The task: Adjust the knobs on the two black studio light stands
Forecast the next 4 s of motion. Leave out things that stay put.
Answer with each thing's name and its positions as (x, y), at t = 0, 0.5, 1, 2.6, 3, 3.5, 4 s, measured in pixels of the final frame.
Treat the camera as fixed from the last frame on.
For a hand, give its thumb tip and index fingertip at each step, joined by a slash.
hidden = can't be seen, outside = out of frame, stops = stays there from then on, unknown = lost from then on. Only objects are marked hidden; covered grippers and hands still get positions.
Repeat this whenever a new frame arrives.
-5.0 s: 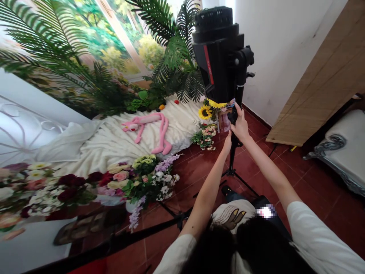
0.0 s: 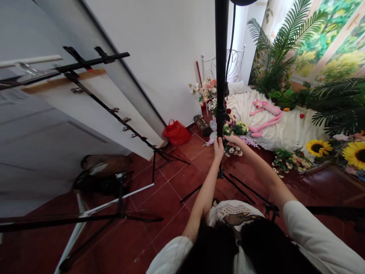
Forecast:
black light stand with dome reflector lamp: (221, 80) (221, 80) (220, 80) hidden (222, 91) stops
right hand: (220, 135)/(225, 143) (224, 137)/(227, 143) (226, 140)/(224, 140) unknown

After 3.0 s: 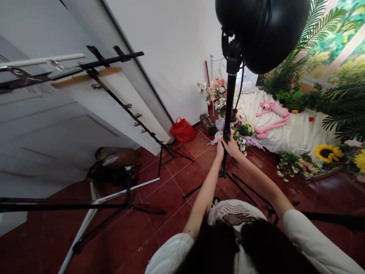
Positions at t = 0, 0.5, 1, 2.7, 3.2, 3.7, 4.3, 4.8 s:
black light stand with dome reflector lamp: (231, 90) (230, 89) (230, 90) (230, 89) (230, 91) (231, 91) (242, 149) (242, 149)
right hand: (221, 138)/(225, 130) (233, 146)/(231, 140) (231, 141)/(229, 135) (233, 136)/(230, 134) (237, 131)/(232, 134) (235, 132)/(232, 138) (273, 172)/(266, 174) (323, 216)/(319, 215)

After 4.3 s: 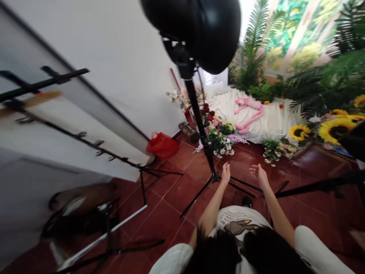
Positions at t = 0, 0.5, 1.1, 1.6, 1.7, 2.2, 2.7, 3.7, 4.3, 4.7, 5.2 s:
black light stand with red-striped studio light: (345, 180) (345, 180) (359, 168) (359, 167) (358, 168) (361, 169) outside outside outside outside outside
left hand: (227, 164)/(228, 163) (286, 172)/(288, 170) (340, 183)/(341, 179) (337, 181)/(336, 179) (337, 181)/(336, 179) (337, 189)/(337, 180) (339, 188)/(332, 177) (345, 182)/(340, 183) stops
right hand: (258, 163)/(253, 167) (306, 188)/(302, 189) (340, 194)/(338, 196) (333, 193)/(335, 194) (333, 197)/(337, 195) (335, 180)/(348, 178) (342, 168)/(352, 168) outside (334, 194)/(341, 192) (336, 191)/(339, 194) (333, 192)/(333, 196)

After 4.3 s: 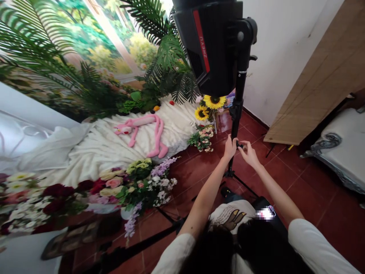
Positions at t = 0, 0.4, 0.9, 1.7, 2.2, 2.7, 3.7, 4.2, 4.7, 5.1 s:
black light stand with red-striped studio light: (240, 91) (239, 92) (239, 91) (239, 91) (239, 90) (239, 91) (223, 166) stops
black light stand with dome reflector lamp: (117, 256) (117, 256) (117, 256) (117, 256) (117, 256) (117, 256) (117, 256) (117, 256) hidden outside
left hand: (235, 137)/(235, 138) (235, 137)/(235, 137) (235, 137)/(235, 138) (235, 137)/(236, 138) (235, 137)/(235, 138) (235, 137)/(236, 138) (168, 221)/(163, 226) outside (101, 257)/(97, 257) (104, 254)/(96, 257)
right hand: (238, 150)/(240, 144) (238, 144)/(240, 145) (237, 148)/(240, 149) (236, 147)/(244, 154) (237, 144)/(239, 152) (239, 141)/(241, 152) (181, 193)/(189, 197) (116, 234)/(135, 234) (99, 240)/(120, 235) (105, 240)/(111, 242)

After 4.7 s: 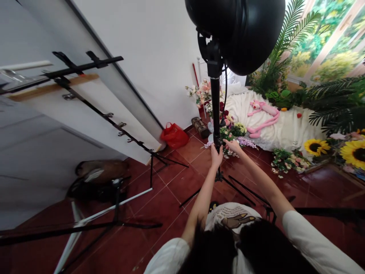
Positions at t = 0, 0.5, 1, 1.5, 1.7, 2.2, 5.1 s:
black light stand with dome reflector lamp: (215, 93) (215, 94) (215, 93) (216, 94) (216, 94) (219, 88) (221, 75)
right hand: (223, 140)/(226, 147) (224, 142)/(224, 145) (225, 144)/(222, 141) (227, 146)/(227, 148) (221, 148)/(221, 143) (206, 141)/(213, 144) (219, 139)/(222, 143)

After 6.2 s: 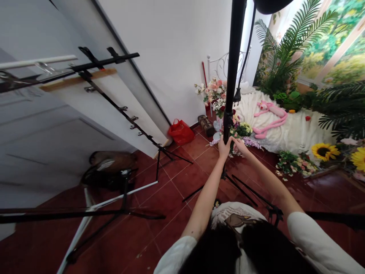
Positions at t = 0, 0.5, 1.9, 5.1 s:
black light stand with red-striped studio light: (345, 220) (345, 220) outside hidden
black light stand with dome reflector lamp: (232, 76) (239, 149) stops
left hand: (231, 138)/(229, 138) (231, 162)/(231, 162) outside unknown
right hand: (229, 138)/(232, 143) (253, 167)/(251, 167) outside (358, 236)/(353, 227)

